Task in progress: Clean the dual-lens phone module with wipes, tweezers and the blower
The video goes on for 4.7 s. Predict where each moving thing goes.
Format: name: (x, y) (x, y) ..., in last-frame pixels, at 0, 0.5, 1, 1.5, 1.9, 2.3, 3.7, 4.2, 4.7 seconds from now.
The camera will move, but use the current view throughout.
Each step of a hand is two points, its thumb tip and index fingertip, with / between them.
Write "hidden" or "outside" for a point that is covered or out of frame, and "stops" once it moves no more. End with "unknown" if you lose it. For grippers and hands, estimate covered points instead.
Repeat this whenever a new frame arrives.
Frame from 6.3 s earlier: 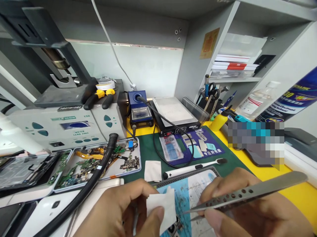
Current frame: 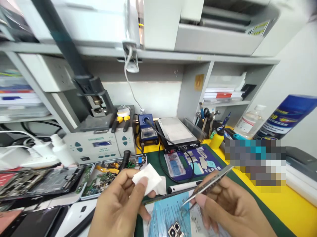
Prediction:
folded white wipe: (148, 178) (85, 174) (86, 175) (102, 184) (146, 215) (153, 204) hidden hidden (164, 222)
metal tweezers: (208, 185) (201, 128) (145, 95) (174, 111) (213, 132) (210, 180) hidden (230, 192) (218, 226)
left hand: (145, 171)/(144, 176) (78, 179)/(91, 171) (68, 174)/(96, 169) (96, 185)/(111, 178) (149, 209)/(147, 214) (157, 201)/(152, 204) unknown
right hand: (198, 188)/(199, 192) (200, 115)/(192, 115) (141, 102)/(145, 101) (134, 103)/(138, 103) (197, 126)/(191, 131) (196, 192)/(197, 193) unknown

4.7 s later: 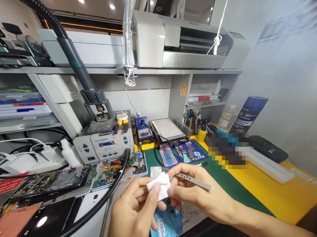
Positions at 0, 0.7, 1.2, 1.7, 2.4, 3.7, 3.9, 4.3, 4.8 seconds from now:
folded white wipe: (160, 186) (160, 191) (158, 187) (159, 198) (163, 201) (166, 203) (166, 199) (164, 186) (164, 183)
metal tweezers: (192, 180) (189, 180) (197, 178) (193, 195) (192, 187) (195, 192) (194, 190) (200, 168) (200, 157)
left hand: (161, 183)/(160, 186) (159, 190)/(158, 176) (161, 187)/(160, 198) (163, 190)/(161, 201) (171, 201)/(168, 210) (171, 203)/(172, 206) (173, 202)/(171, 207) (167, 188)/(166, 192) (166, 182)/(163, 187)
right hand: (169, 193)/(168, 179) (171, 197)/(168, 181) (175, 188)/(171, 174) (170, 201)/(174, 209) (169, 194)/(170, 197) (172, 207)/(175, 204) (171, 207)/(175, 203) (181, 170)/(179, 167) (189, 160)/(185, 160)

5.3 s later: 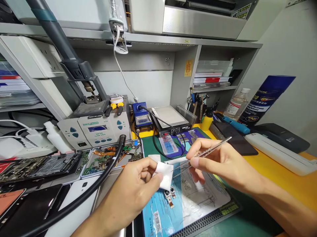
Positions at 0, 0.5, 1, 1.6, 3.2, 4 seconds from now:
metal tweezers: (206, 153) (196, 162) (196, 164) (209, 146) (268, 168) (222, 178)
left hand: (166, 173)/(164, 182) (167, 174)/(164, 184) (167, 177)/(165, 189) (167, 168)/(161, 180) (169, 175)/(158, 175) (162, 169)/(163, 169)
right hand: (189, 160)/(193, 164) (185, 175)/(191, 173) (183, 176)/(189, 178) (194, 159)/(202, 162) (209, 147)/(207, 141) unknown

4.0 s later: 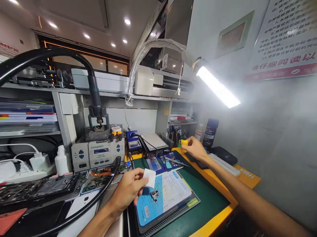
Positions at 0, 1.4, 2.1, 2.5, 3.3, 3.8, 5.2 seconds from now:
folded white wipe: (149, 178) (146, 178) (151, 183) stops
yellow squeeze bottle with black nozzle: hidden (179, 199) (181, 192) (182, 191) (183, 190) (185, 189) (194, 153)
left hand: (150, 175)/(151, 177) (146, 175)/(145, 178) (152, 180)/(150, 181) (153, 180)/(150, 180) (154, 181)/(151, 180) (153, 181)/(151, 181) (155, 179)/(150, 182)

